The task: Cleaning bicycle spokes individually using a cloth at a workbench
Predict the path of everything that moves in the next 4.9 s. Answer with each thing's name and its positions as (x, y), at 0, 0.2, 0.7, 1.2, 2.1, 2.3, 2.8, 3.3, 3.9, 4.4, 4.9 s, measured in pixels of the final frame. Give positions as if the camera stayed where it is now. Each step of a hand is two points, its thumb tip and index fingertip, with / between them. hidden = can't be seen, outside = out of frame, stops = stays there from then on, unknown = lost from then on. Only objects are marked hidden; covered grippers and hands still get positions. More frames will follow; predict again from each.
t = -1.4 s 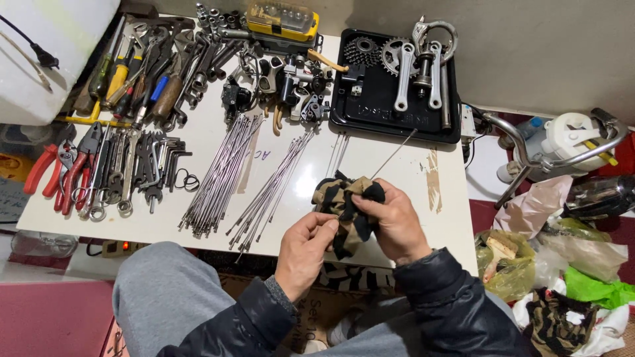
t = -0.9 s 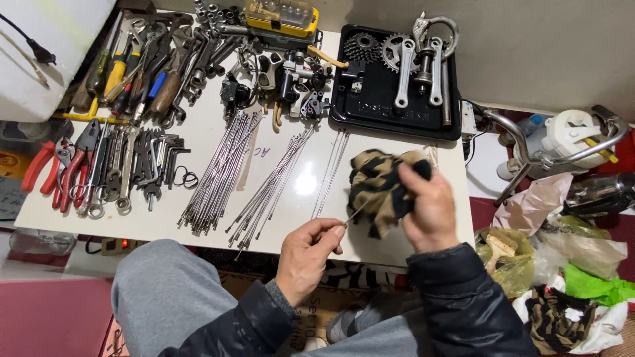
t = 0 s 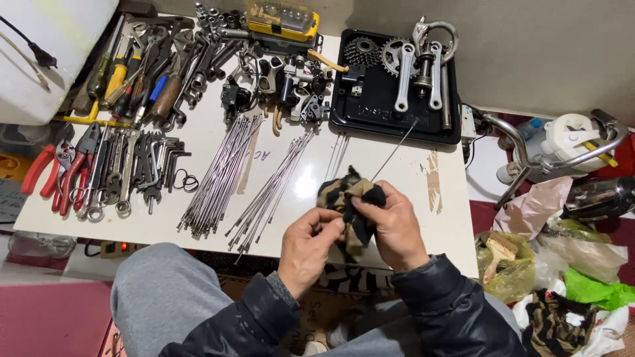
camouflage cloth: (349, 206) (348, 203) (363, 218) (348, 220) (357, 200) (373, 190) (351, 208) (352, 209) (360, 201) (375, 196) (411, 200)
thin metal bicycle spoke: (377, 174) (377, 169) (359, 197) (340, 226) (378, 184) (373, 204) (378, 179) (376, 177) (362, 202) (373, 212) hidden
left hand: (340, 222)/(343, 221) (340, 225)/(344, 226) (365, 199)/(370, 190) (291, 204)/(292, 213) (339, 232)/(344, 231) (330, 251)/(333, 253) (338, 231)/(340, 238) (346, 225)/(345, 229) (331, 244)/(330, 247) (342, 250)/(341, 251) (304, 220)/(304, 224)
right hand: (353, 201)/(358, 193) (355, 198)/(363, 188) (351, 217)/(336, 202) (356, 220)/(350, 205) (373, 182)/(376, 181) (397, 168)/(401, 165) (362, 191)/(369, 188) (369, 185)/(376, 182) (372, 169)/(380, 174) (399, 159)/(412, 168) (448, 177)/(456, 175)

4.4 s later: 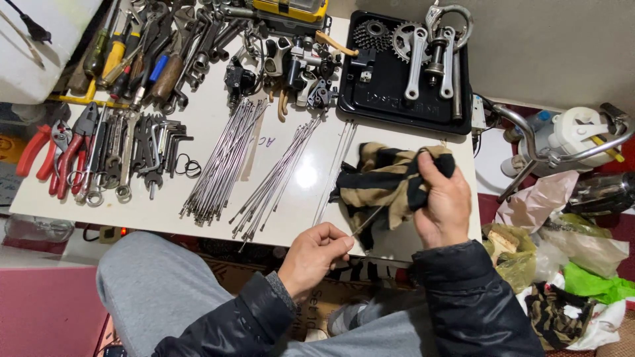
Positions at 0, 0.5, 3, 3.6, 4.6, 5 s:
camouflage cloth: (390, 186) (426, 191) (380, 223) (371, 225) (363, 193) (400, 197)
thin metal bicycle spoke: hidden hidden (328, 219) (325, 219) (351, 241) (324, 224)
left hand: (353, 240)/(351, 242) (313, 209)/(313, 213) (326, 257)/(329, 251) (322, 254)/(324, 245) (342, 267)/(345, 258) (319, 257)/(320, 255)
right hand: (417, 148)/(430, 158) (466, 168)/(474, 166) outside (383, 242)/(382, 198) (381, 187)/(398, 177) (412, 197)/(421, 172)

